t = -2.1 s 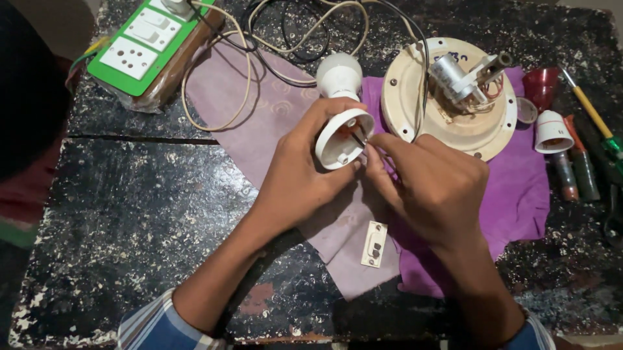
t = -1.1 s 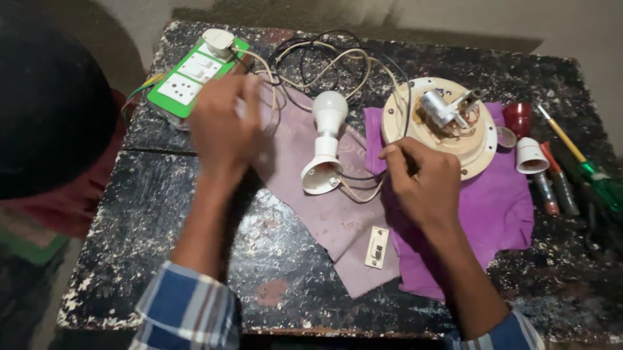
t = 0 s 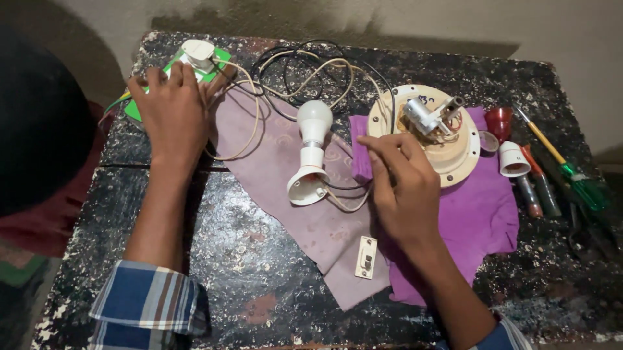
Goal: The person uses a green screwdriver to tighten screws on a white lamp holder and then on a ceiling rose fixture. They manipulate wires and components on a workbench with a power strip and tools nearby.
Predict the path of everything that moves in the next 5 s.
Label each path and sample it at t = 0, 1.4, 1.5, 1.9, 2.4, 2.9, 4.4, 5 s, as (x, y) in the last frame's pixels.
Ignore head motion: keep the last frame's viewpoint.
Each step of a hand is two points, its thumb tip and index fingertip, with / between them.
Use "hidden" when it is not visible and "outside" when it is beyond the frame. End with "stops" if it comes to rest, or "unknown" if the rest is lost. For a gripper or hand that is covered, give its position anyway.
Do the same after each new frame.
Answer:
black and cream wire pair: (370, 185) (368, 186) (368, 186) (378, 170) stops
left hand: (204, 83)/(185, 73) (102, 63)/(152, 72) (189, 79)/(210, 87) (319, 150)/(324, 149) (318, 157)/(320, 148) (315, 152)/(319, 145) (318, 144)/(324, 141) (317, 144)/(322, 142)
right hand: (377, 154)/(363, 136) (424, 157)/(423, 125) (425, 156)/(425, 123) (325, 202)/(338, 189) (325, 195)/(329, 188) (326, 193)/(334, 183) (324, 180)/(328, 174) (321, 182)/(324, 175)

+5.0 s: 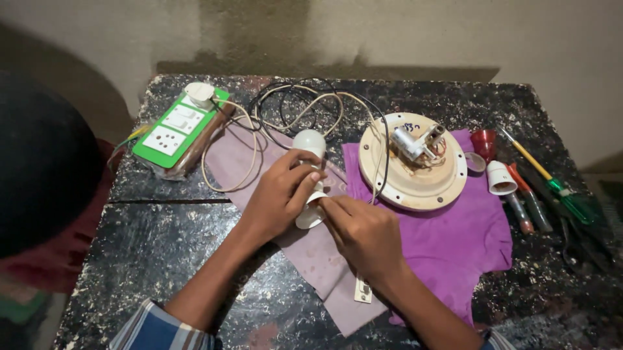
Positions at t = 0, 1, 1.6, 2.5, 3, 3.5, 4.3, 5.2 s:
white lamp holder with bulb: (310, 179) (298, 179) (274, 156) (264, 170) stops
round cream fan motor with capacitor: (413, 160) (413, 160) (413, 160) (416, 156) (398, 169) (384, 173) (399, 179) (392, 179)
green-handled screwdriver: hidden (356, 219) (528, 194) (471, 218) (483, 174) (473, 166) (497, 174) (460, 166)
black and cream wire pair: (376, 196) (366, 183) (303, 229) stops
left hand: (314, 174)/(319, 171) (316, 195)/(306, 179) (276, 164)/(273, 146) (387, 182)/(379, 146) (351, 177)/(354, 147) (348, 158)/(347, 147) (393, 181)/(371, 136) (397, 191)/(379, 159)
right hand: (320, 210)/(322, 203) (328, 206)/(336, 199) (571, 159)/(575, 125) (469, 151)/(462, 144) (453, 164)/(453, 159) (453, 152)/(457, 160) (523, 151)/(520, 133) (485, 153)/(485, 167)

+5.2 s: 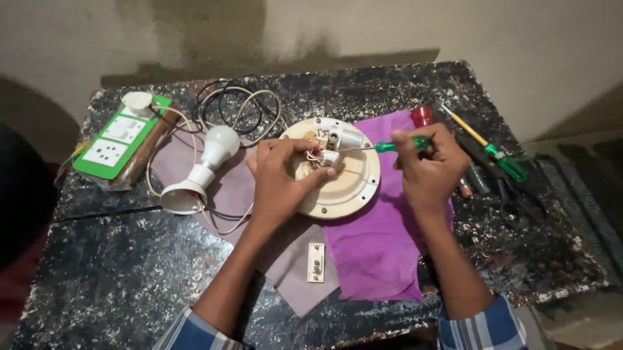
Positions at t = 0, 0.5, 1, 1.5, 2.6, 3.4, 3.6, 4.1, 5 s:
green-handled screwdriver: (384, 147) (397, 148) (400, 145) (401, 140) (400, 146) (400, 141) (405, 140) (408, 138) (389, 145)
left hand: (331, 177)/(313, 149) (329, 178)/(307, 148) (329, 173)/(306, 131) (306, 158)/(303, 133) (317, 159)/(306, 135) (325, 169)/(307, 128) (334, 180)/(309, 128) (291, 161)/(288, 118) (325, 169)/(324, 144)
right hand: (400, 131)/(406, 144) (431, 125)/(425, 143) (432, 127)/(440, 127) (436, 126)/(442, 120) (433, 125)/(432, 123) (433, 121)/(429, 126) (442, 121)/(433, 124) (443, 119)/(431, 124) (416, 126)/(418, 133)

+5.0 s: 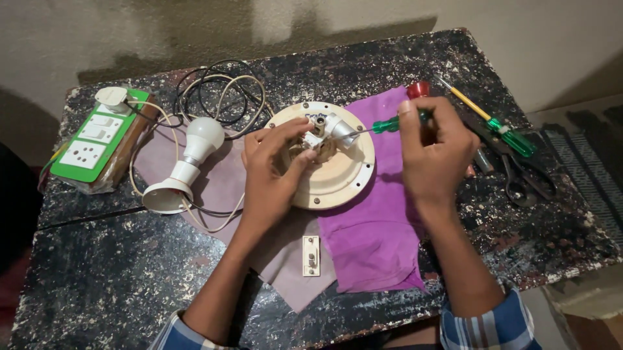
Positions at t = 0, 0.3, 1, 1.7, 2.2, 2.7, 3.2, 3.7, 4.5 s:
round cream fan motor with capacitor: (320, 155) (318, 155) (318, 155) (313, 159) (309, 157) (307, 158) (312, 159) (306, 160) (309, 154)
green-handled screwdriver: (381, 127) (377, 133) (395, 134) (358, 179) (350, 181) (348, 179) (361, 170) (361, 199) (353, 184)
left hand: (313, 158)/(310, 131) (304, 153)/(302, 121) (297, 154)/(301, 124) (224, 136)/(291, 146) (221, 134)/(287, 147) (204, 139)/(250, 125) (228, 129)/(262, 119) (225, 134)/(292, 129) (209, 140)/(256, 118)
right hand: (408, 104)/(411, 111) (400, 109)/(407, 117) (429, 107)/(430, 112) (378, 142)/(379, 157) (359, 163)/(367, 159) (330, 174)/(348, 151) (371, 148)/(378, 152) (362, 215)/(382, 192) (327, 167)/(347, 171)

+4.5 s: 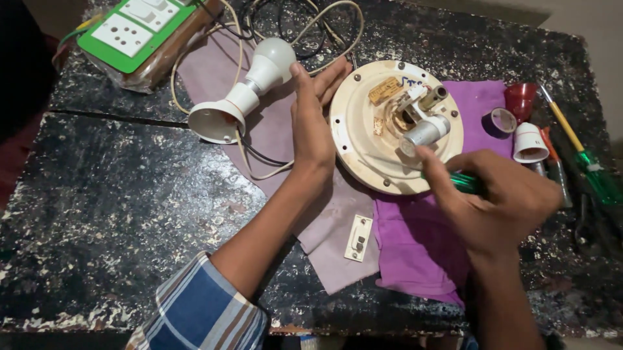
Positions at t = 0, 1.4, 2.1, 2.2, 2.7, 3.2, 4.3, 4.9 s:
green-handled screwdriver: (456, 181) (427, 184) (422, 185) (423, 187) (421, 181) (420, 184) (418, 189) (413, 185)
left hand: (292, 69)/(341, 62) (323, 73)/(355, 71) (332, 96)/(347, 69) (330, 95)/(347, 70) (328, 93)/(346, 69) (329, 98)/(345, 74) (327, 99)/(344, 76) (324, 98)/(337, 74)
right hand: (432, 151)/(450, 162) (411, 160)/(428, 170) (406, 164)/(423, 170) (408, 166)/(424, 173) (406, 165)/(426, 170) (409, 167)/(427, 174) (403, 161)/(418, 177) (397, 163)/(416, 174)

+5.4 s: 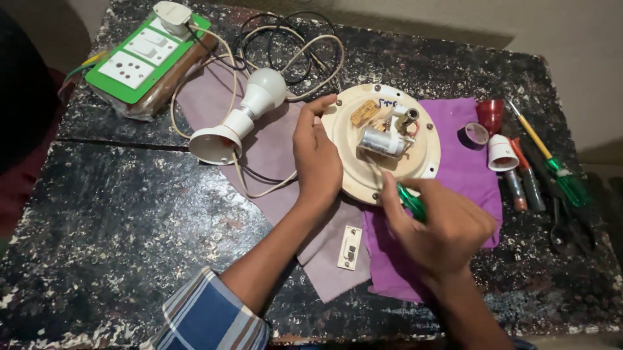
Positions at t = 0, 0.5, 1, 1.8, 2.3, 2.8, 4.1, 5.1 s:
green-handled screwdriver: (403, 192) (479, 193) (473, 193) (459, 183) (459, 182) (459, 181) (449, 180) (450, 173)
left hand: (318, 121)/(335, 101) (374, 128)/(379, 127) (374, 124)/(374, 109) (392, 155)/(391, 115) (394, 159)/(385, 126) (393, 154)/(386, 137) (410, 144)/(399, 127) (381, 140)/(390, 112)
right hand: (389, 176)/(408, 181) (455, 178)/(478, 185) (485, 188)/(504, 177) (464, 174)/(469, 173) (468, 176)/(470, 171) (471, 176)/(471, 177) (467, 167)/(452, 177) (465, 159)/(453, 165)

